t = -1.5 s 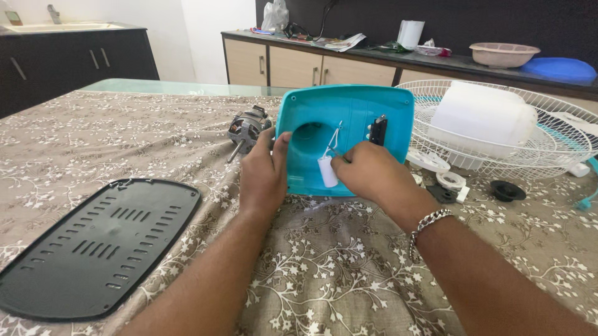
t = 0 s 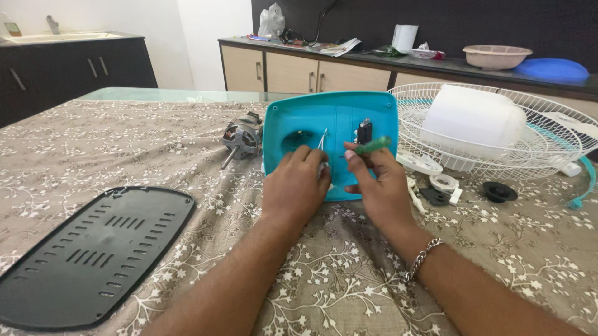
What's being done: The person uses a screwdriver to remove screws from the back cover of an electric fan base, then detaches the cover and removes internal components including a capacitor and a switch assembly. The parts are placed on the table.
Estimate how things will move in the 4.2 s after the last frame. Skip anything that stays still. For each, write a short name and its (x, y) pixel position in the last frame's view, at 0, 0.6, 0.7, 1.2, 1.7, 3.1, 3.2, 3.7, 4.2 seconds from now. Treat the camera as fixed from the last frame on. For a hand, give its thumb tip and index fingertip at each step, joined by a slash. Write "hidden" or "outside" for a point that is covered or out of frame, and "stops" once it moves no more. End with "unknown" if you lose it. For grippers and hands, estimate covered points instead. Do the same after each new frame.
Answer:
green-handled screwdriver: (369, 147) (346, 178) (345, 179) (340, 178) (328, 177) (324, 164) (325, 168) (330, 168) (334, 169)
right hand: (350, 157)/(344, 148) (331, 178)/(339, 168) (330, 177)/(336, 166) (328, 178)/(327, 157) (320, 188)/(325, 168) (332, 186)/(321, 169) (328, 188)/(317, 175) (314, 196)/(311, 183) (330, 178)/(333, 153)

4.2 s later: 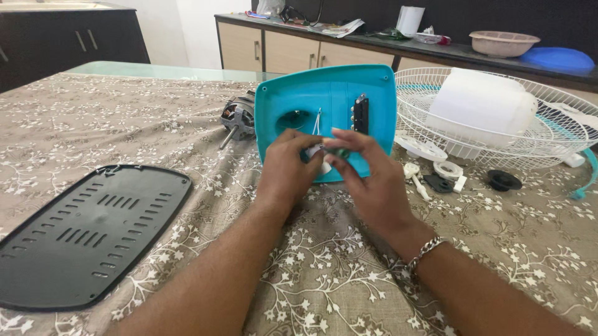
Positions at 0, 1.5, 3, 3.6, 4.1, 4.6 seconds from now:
green-handled screwdriver: (338, 151) (366, 142) (338, 169) (339, 174) (337, 176) (352, 167)
white cylindrical capacitor with wires: (320, 160) (319, 161) (325, 166) (319, 169) (317, 172) (316, 195)
left hand: (321, 155)/(322, 138) (328, 154)/(322, 137) (324, 152)/(315, 148) (257, 162)/(254, 155) (172, 191)/(174, 181) (208, 129)/(206, 124)
right hand: (333, 161)/(337, 135) (362, 140)/(368, 131) (324, 180)/(329, 159) (324, 182)/(329, 166) (321, 187)/(327, 168) (334, 169)/(339, 161)

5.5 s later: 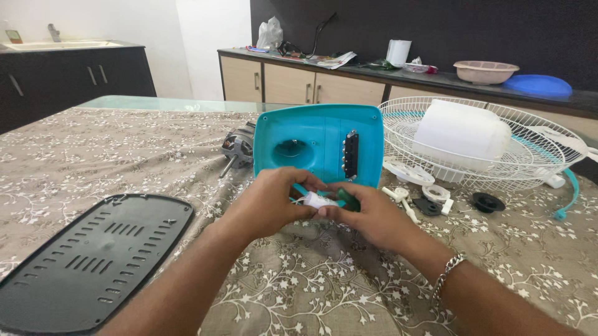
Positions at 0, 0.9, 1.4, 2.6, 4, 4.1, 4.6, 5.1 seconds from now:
green-handled screwdriver: (347, 198) (353, 217) (360, 203) (408, 196) (372, 161) (376, 161) stops
white cylindrical capacitor with wires: (320, 202) (327, 198) (283, 192) (384, 189) hidden hidden (424, 231) (424, 231)
left hand: (312, 217)/(318, 191) (299, 205)/(299, 180) (288, 180)/(281, 174) (295, 155)/(253, 138) (346, 147)/(350, 134) (347, 144)/(353, 132) (348, 144)/(352, 128) (348, 143)/(353, 122)
right hand: (322, 211)/(323, 190) (339, 188)/(323, 206) (345, 185)/(334, 194) (382, 202)/(390, 193) (381, 150)/(364, 148) (381, 151)/(358, 149) (378, 147)/(354, 155) (378, 147)/(356, 156)

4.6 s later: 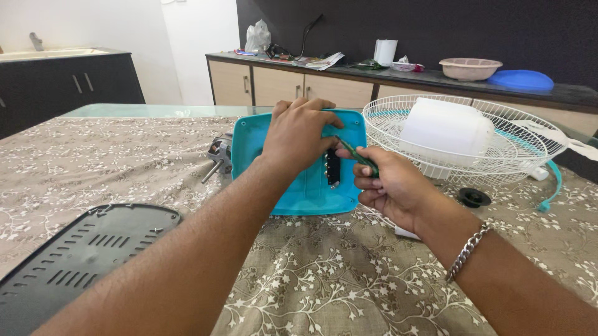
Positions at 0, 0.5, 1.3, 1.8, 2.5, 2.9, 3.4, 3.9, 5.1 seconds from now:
green-handled screwdriver: (361, 158) (362, 158) (361, 148) (370, 136) (354, 142) (345, 141) (361, 140) (355, 142) (342, 139)
right hand: (363, 148)/(341, 157) (364, 148)/(342, 157) (361, 142)/(368, 150) (355, 140)/(362, 133) (350, 150)/(348, 133) (353, 154)/(344, 135) (359, 149)/(361, 130) (364, 155)/(359, 132) (353, 154)/(346, 138)

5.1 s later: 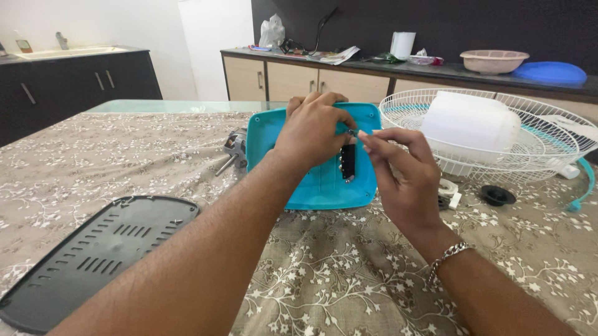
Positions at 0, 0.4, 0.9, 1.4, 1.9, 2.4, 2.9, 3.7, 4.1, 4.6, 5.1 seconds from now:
green-handled screwdriver: (359, 133) (359, 141) (361, 132) (391, 147) (367, 167) (367, 169) (373, 176) (362, 182) (362, 180) (377, 180) (392, 179)
small metal screw: hidden hidden hidden hidden hidden hidden hidden hidden hidden (180, 222) (191, 212)
left hand: (350, 143)/(351, 131) (347, 140)/(353, 130) (345, 141)/(354, 131) (347, 138)/(354, 133) (348, 134)/(357, 136) (350, 135)/(357, 130) (348, 137)/(355, 135) (347, 143)/(347, 135) (338, 111)/(331, 101) (178, 224)/(171, 218) (183, 179)/(176, 184)
right hand: (370, 149)/(363, 132) (362, 156)/(356, 139) (370, 150)/(365, 134) (376, 148)/(386, 135) (353, 174)/(360, 160) (353, 177)/(359, 166) (358, 173)/(359, 167) (349, 185)/(346, 165) (348, 182)/(348, 162) (361, 176)/(362, 167) (372, 161)/(374, 163)

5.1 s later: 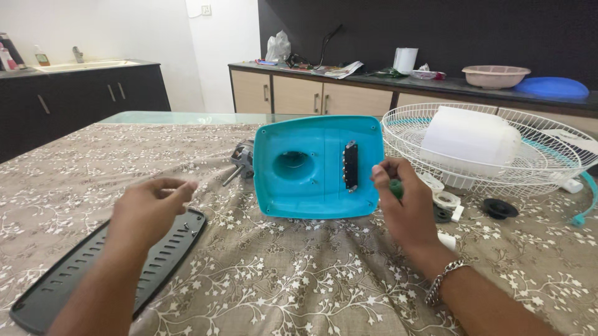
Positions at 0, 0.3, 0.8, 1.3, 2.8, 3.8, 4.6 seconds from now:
green-handled screwdriver: (395, 189) (419, 177) (391, 174) (371, 204) (369, 217) (368, 190) (372, 193)
left hand: (194, 185)/(187, 190) (322, 205)/(308, 194) (355, 182)/(339, 176) (347, 177)/(343, 179) (344, 191)/(343, 179) (346, 194)/(336, 179) (349, 191)/(346, 183)
right hand: (376, 170)/(378, 173) (410, 153)/(398, 180) (399, 166)/(399, 163) (381, 190)/(367, 194) (366, 206)/(351, 210) (365, 195)/(376, 189) (362, 199)/(374, 192)

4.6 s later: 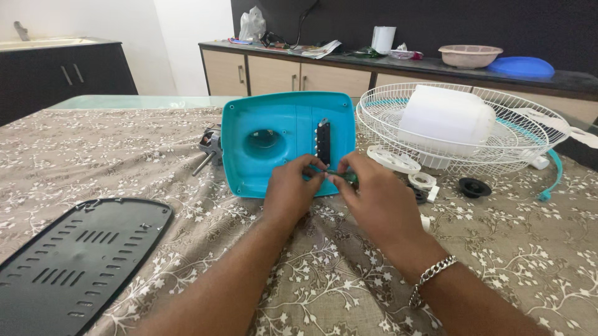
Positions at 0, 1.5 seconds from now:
right hand: (336, 183)/(348, 176) (335, 189)/(335, 179)

